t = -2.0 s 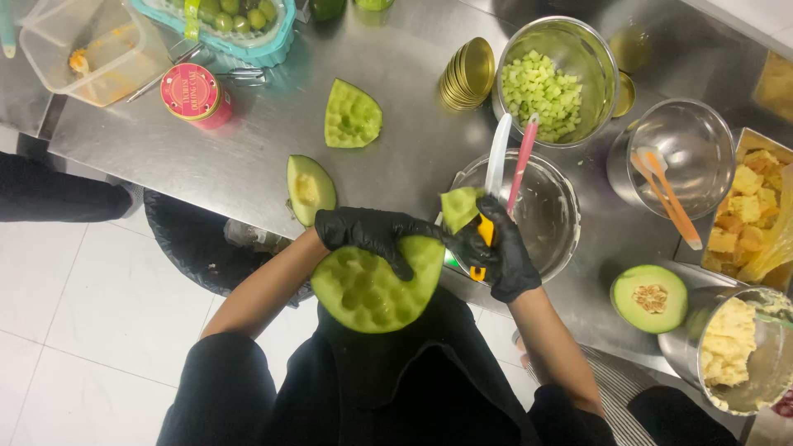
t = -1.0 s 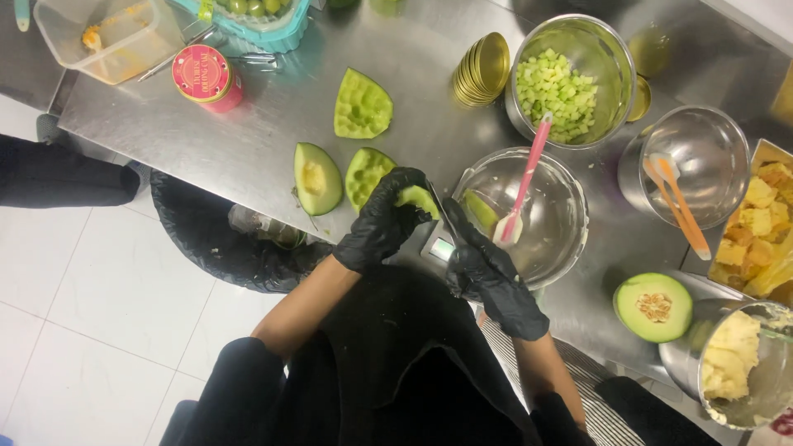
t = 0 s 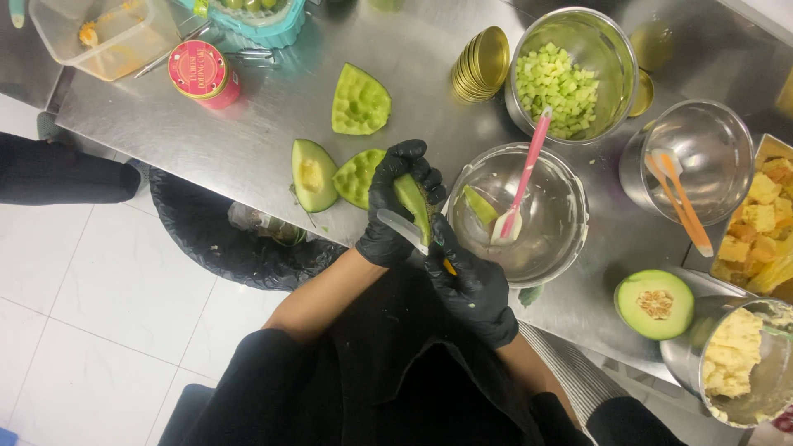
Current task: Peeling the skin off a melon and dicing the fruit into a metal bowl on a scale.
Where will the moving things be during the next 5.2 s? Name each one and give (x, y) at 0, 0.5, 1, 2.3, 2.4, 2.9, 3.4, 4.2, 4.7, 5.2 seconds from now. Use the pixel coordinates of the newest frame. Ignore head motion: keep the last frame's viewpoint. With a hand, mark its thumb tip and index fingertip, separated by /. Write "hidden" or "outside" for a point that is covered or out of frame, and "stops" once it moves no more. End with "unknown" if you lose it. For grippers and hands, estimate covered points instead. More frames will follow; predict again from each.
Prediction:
yellow-handled knife: (419, 240) (412, 233) (414, 221) (373, 231) (367, 233) (334, 242) (294, 243) (278, 251) (302, 253) (385, 242)
large scooped melon piece: (361, 178) (361, 178) (361, 178) (361, 178) (361, 178) (361, 178) (361, 178) (361, 178) (361, 178) (389, 170)
short melon slice: (415, 206) (421, 224) (427, 235) (390, 248) (379, 247) (345, 270) (305, 274) (232, 295) (466, 206) (509, 218)
left hand: (401, 158)/(416, 149) (415, 171)/(441, 157) (421, 210)/(464, 188) (364, 196)/(413, 200) (360, 197)/(409, 202) (319, 224)/(363, 212) (276, 232)/(306, 221) (232, 294)/(249, 269) (444, 194)/(453, 170) (381, 170)/(378, 141)
right hand: (429, 259)/(439, 223) (437, 271)/(447, 228) (437, 260)/(451, 222) (416, 274)/(415, 218) (408, 274)/(403, 213) (375, 277)/(357, 229) (334, 269)/(312, 239) (278, 245)/(282, 262) (325, 251)/(324, 233) (395, 261)/(398, 240)

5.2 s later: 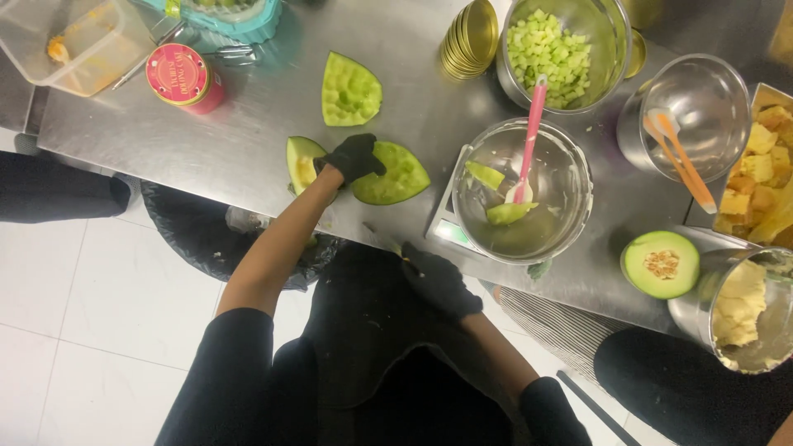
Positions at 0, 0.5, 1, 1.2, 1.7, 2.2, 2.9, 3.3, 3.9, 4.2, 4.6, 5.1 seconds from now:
yellow-handled knife: (394, 249) (432, 231) (408, 230) (405, 208) (402, 245) (423, 233) (569, 180) (463, 211) (461, 210) (455, 223) (473, 223) (443, 238)
large scooped melon piece: (390, 173) (403, 196) (382, 223) (387, 254) (361, 275) (380, 257) (396, 228) (354, 205) stops
wide melon slice: hidden hidden hidden hidden (427, 259) (431, 208) (492, 189) (439, 215) (414, 195) (426, 214) (431, 217) (424, 237)
left hand: (382, 173)/(376, 143) (396, 202)/(402, 180) (377, 226)/(382, 209) (386, 248)/(397, 234) (368, 262)/(387, 232) (374, 237)/(385, 225) (394, 217)/(406, 182) (415, 170)/(449, 198) (385, 181)/(391, 175) (393, 184)/(405, 185) (396, 195)/(406, 190) (390, 204)/(413, 204)
right hand: (406, 267)/(407, 245) (443, 268)/(447, 249) (430, 255)/(433, 237) (430, 247)/(425, 228) (412, 276)/(411, 224) (418, 249)/(446, 189) (518, 201)/(513, 182) (456, 239)/(450, 202) (470, 229)/(457, 216) (469, 247)/(458, 231) (484, 248)/(473, 248) (463, 257)/(441, 215)

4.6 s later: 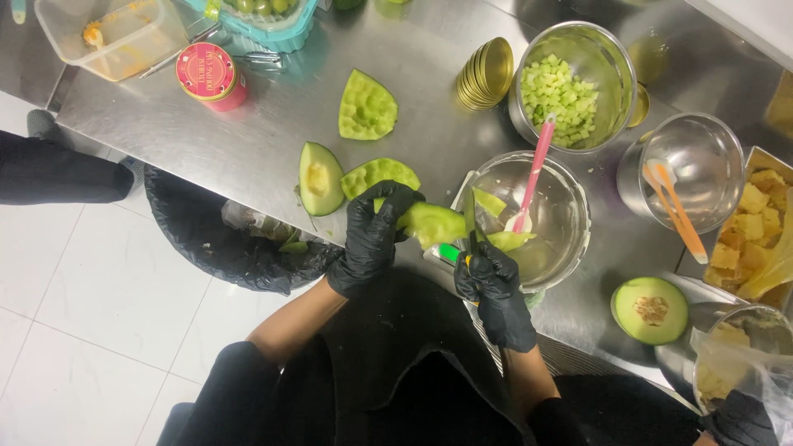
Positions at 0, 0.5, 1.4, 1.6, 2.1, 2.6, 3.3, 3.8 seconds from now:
yellow-handled knife: (471, 235) (441, 245) (431, 251) (413, 237) (389, 249) (404, 228) (410, 224) (427, 231)
wide melon slice: (432, 223) (423, 243) (418, 253) (416, 247) (400, 240) (414, 251) (414, 260) (431, 251)
left hand: (401, 199)/(411, 196) (395, 207)/(416, 210) (394, 207)/(410, 219) (390, 187)/(417, 186) (396, 172)/(423, 195) (385, 185)/(417, 207) (408, 191)/(424, 218) (438, 235)/(445, 207)
right hand: (479, 261)/(469, 260) (459, 264)/(442, 224) (431, 278)/(433, 235) (425, 276)/(430, 233) (422, 286)/(429, 229) (437, 272)/(432, 227) (432, 268)/(434, 230) (452, 272)/(462, 220)

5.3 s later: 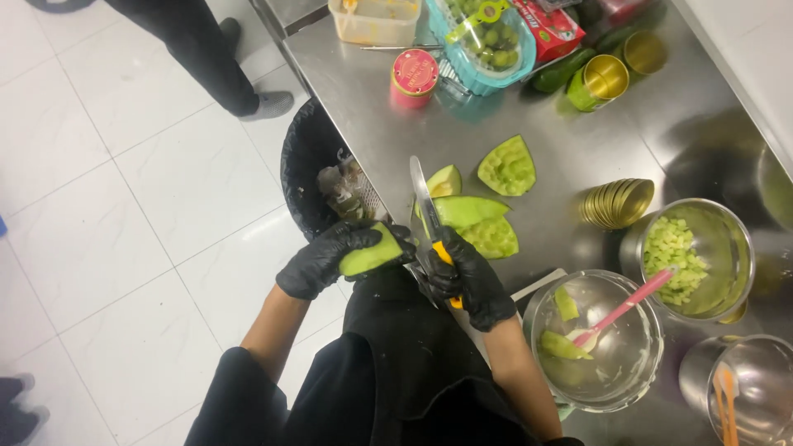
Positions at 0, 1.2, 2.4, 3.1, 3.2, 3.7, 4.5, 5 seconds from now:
yellow-handled knife: (432, 227) (495, 351) (512, 326) (532, 300) (535, 296) (554, 303) (586, 304) (614, 316)
large scooped melon piece: (488, 235) (488, 235) (521, 251) (516, 315) (517, 312) (500, 314) (523, 298) (518, 256)
wide melon slice: (369, 251) (581, 333) stops
left hand: (375, 235)/(387, 233) (573, 287)/(577, 246) (529, 224)/(527, 215) (528, 277)/(533, 275) (529, 278)/(536, 278) (507, 302)/(510, 311) (484, 272)/(506, 281) (505, 247)/(516, 236)
right hand: (447, 235)/(444, 267) (493, 370)/(514, 335) (514, 360)/(516, 348) (553, 349)/(560, 327) (546, 345)/(561, 327) (551, 357)/(584, 314) (559, 319)/(559, 321) (577, 324)/(578, 314)

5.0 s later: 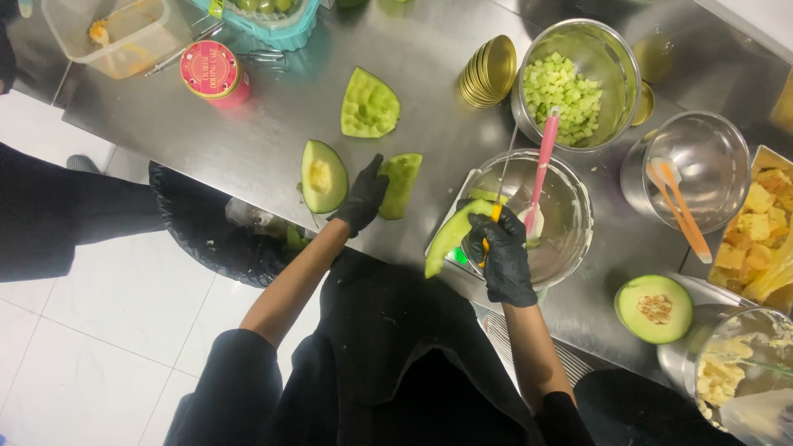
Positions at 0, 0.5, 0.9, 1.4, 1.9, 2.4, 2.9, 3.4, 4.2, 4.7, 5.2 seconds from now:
yellow-handled knife: (501, 192) (439, 204) (385, 234) (376, 234) (387, 225) (389, 234) (397, 234) (391, 236) (383, 239) (395, 245) (399, 233)
long melon slice: (451, 233) (377, 201) (369, 203) (377, 213) (395, 236) (395, 235) (403, 263) (399, 265) (391, 270) (401, 256) (403, 259)
left hand: (392, 179)/(401, 160) (367, 155)/(385, 158) (340, 158)/(362, 165) (363, 165)/(369, 181) (390, 172)/(392, 191) (367, 167)/(391, 176) (397, 176)/(407, 201) (396, 170)/(404, 199) (375, 172)/(391, 203) (388, 179)/(417, 191) (382, 179)/(417, 194)
right hand: (474, 219)/(471, 209) (430, 235)/(426, 205) (399, 261)/(398, 227) (394, 258)/(393, 222) (413, 262)/(409, 220) (416, 268)/(417, 223) (426, 266)/(419, 215) (419, 272)/(411, 224) (417, 277)/(411, 234) (427, 278)/(421, 229) (436, 268)/(428, 227)

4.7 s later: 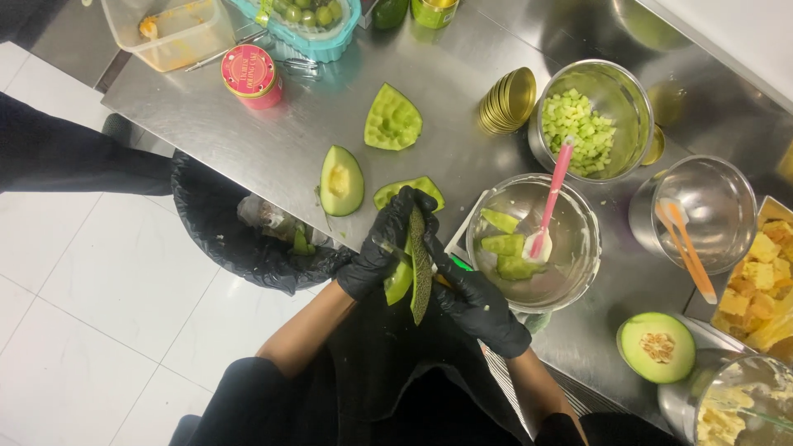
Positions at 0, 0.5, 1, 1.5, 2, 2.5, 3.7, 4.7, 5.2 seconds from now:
yellow-handled knife: (404, 256) (408, 246) (414, 236) (379, 242) (341, 247) (386, 257) (444, 251) (506, 201) (451, 248)
large scooped melon piece: (410, 193) (410, 193) (410, 193) (410, 193) (410, 193) (410, 193) (426, 184) (452, 214) (424, 177)
long melon slice: (409, 268) (412, 270) (414, 274) (402, 267) (333, 266) (282, 255) (529, 256) stops
left hand: (403, 193)/(429, 208) (398, 192)/(430, 210) (413, 201)/(451, 220) (406, 234)/(427, 214) (322, 227)/(343, 225) (270, 226)/(279, 221) (418, 173)/(421, 164) (447, 206)/(458, 198) (413, 173)/(416, 165)
right hand: (432, 292)/(430, 244) (441, 283)/(438, 242) (438, 274)/(440, 235) (432, 279)/(434, 230) (361, 263)/(351, 222) (391, 270)/(385, 241) (450, 281)/(451, 251) (503, 230)/(508, 200) (463, 286)/(464, 267)

